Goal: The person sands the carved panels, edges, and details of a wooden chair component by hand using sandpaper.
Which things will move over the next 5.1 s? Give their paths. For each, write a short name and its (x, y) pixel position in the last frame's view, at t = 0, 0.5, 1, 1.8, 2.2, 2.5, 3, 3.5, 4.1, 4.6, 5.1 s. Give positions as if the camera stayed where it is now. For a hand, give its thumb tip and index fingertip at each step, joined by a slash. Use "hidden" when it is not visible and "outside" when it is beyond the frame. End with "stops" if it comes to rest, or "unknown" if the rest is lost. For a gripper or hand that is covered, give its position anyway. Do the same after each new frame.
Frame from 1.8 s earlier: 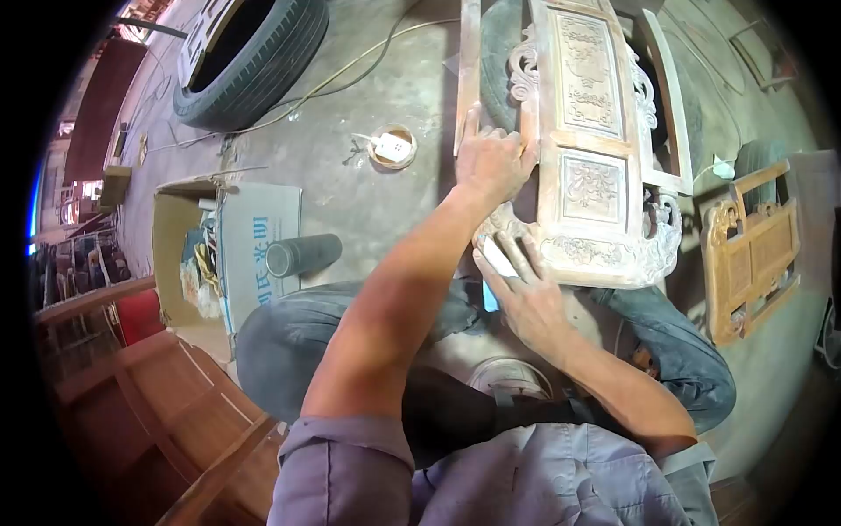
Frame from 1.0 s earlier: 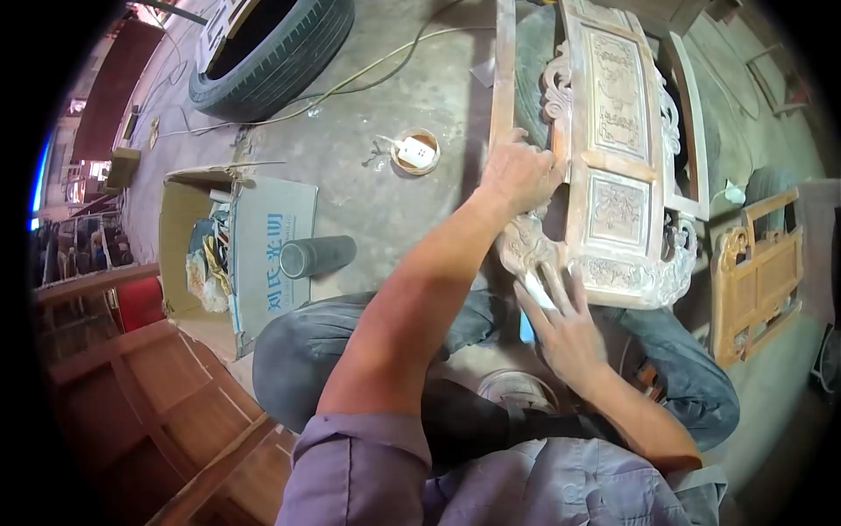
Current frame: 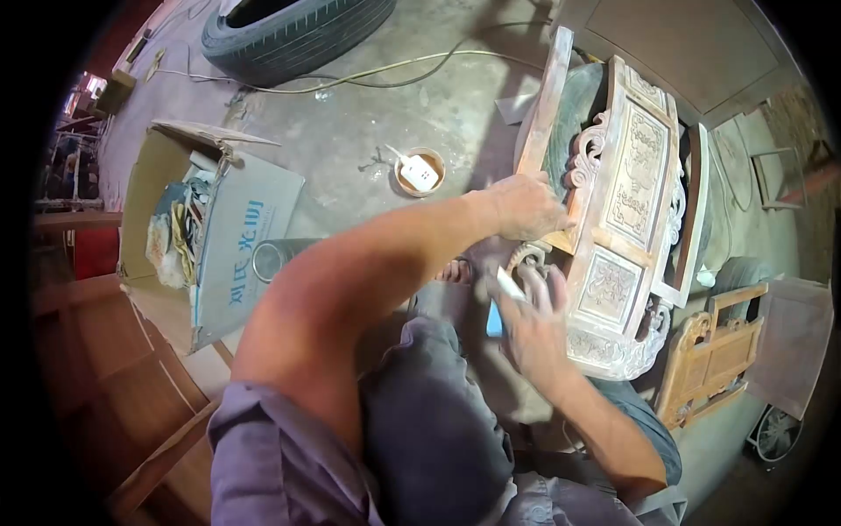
blue and white folded sandpaper: (502, 300) (511, 299) (490, 323) (519, 369) (521, 358) (536, 398) (530, 376) (523, 371) (529, 372) (533, 364) (543, 338)
left hand: (565, 231)/(552, 224) (556, 203)/(583, 187) stops
right hand: (506, 330)/(495, 278) (513, 319)/(504, 284) (501, 347)/(487, 315) (523, 384)/(507, 361) (522, 373)/(506, 337) (530, 421)/(552, 370) (524, 392)/(534, 345) (521, 391)/(528, 344) (525, 388)/(550, 345) (533, 381)/(553, 336) (537, 370)/(558, 319)

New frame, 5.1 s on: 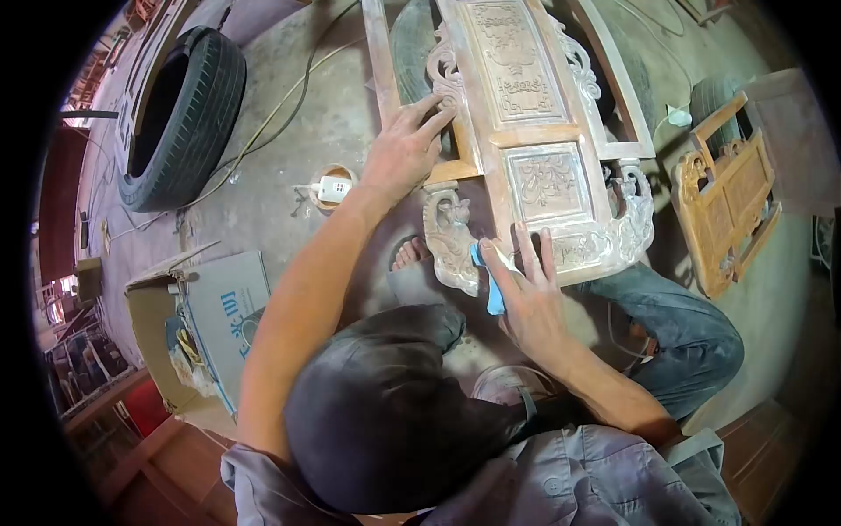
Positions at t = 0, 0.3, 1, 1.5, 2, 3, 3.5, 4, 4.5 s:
blue and white folded sandpaper: (493, 274) (493, 256) (507, 262) (510, 231) (515, 259) (511, 272) (501, 192) (505, 271) (493, 278)
right hand: (510, 307)/(492, 249) (508, 282)/(492, 222) (519, 292)/(491, 233) (510, 259)/(504, 197) (518, 283)/(508, 229) (515, 296)/(503, 246) (509, 235)/(498, 179) (513, 299)/(494, 247) (501, 303)/(483, 255)

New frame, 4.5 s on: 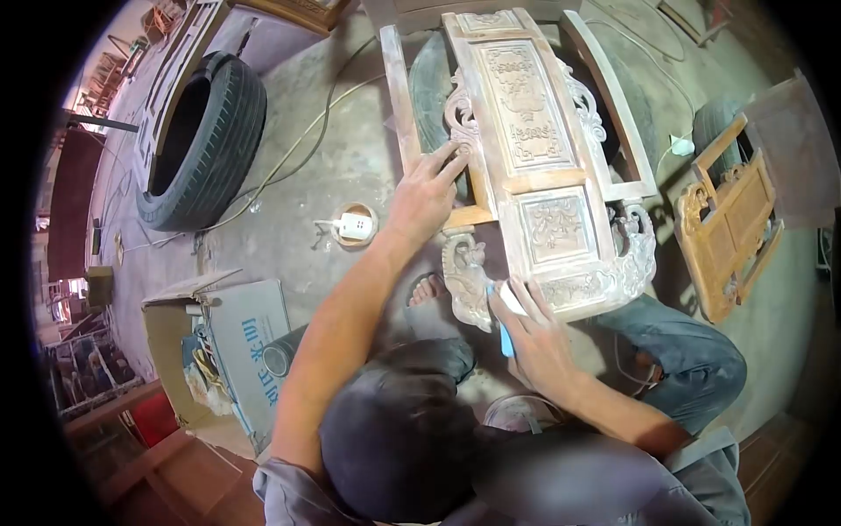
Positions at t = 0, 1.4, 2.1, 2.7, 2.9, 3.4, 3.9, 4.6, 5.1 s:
blue and white folded sandpaper: (506, 316) (485, 325) (473, 318) (485, 316) (460, 304) (480, 307) (493, 316) (486, 303) (502, 308)
left hand: (447, 183)/(465, 153) (447, 184)/(468, 153) (449, 182)/(468, 151) (448, 184)/(466, 154) (450, 184)/(466, 155) (449, 182)/(467, 151) (448, 184)/(466, 153) (448, 183)/(467, 152) (458, 185)/(460, 175)
right hand: (513, 338)/(497, 295) (506, 345)/(473, 303) (489, 338)/(462, 294) (503, 321)/(448, 305) (477, 310)/(434, 287) (494, 324)/(472, 279) (505, 332)/(479, 289) (504, 327)/(487, 275) (515, 329)/(507, 278)

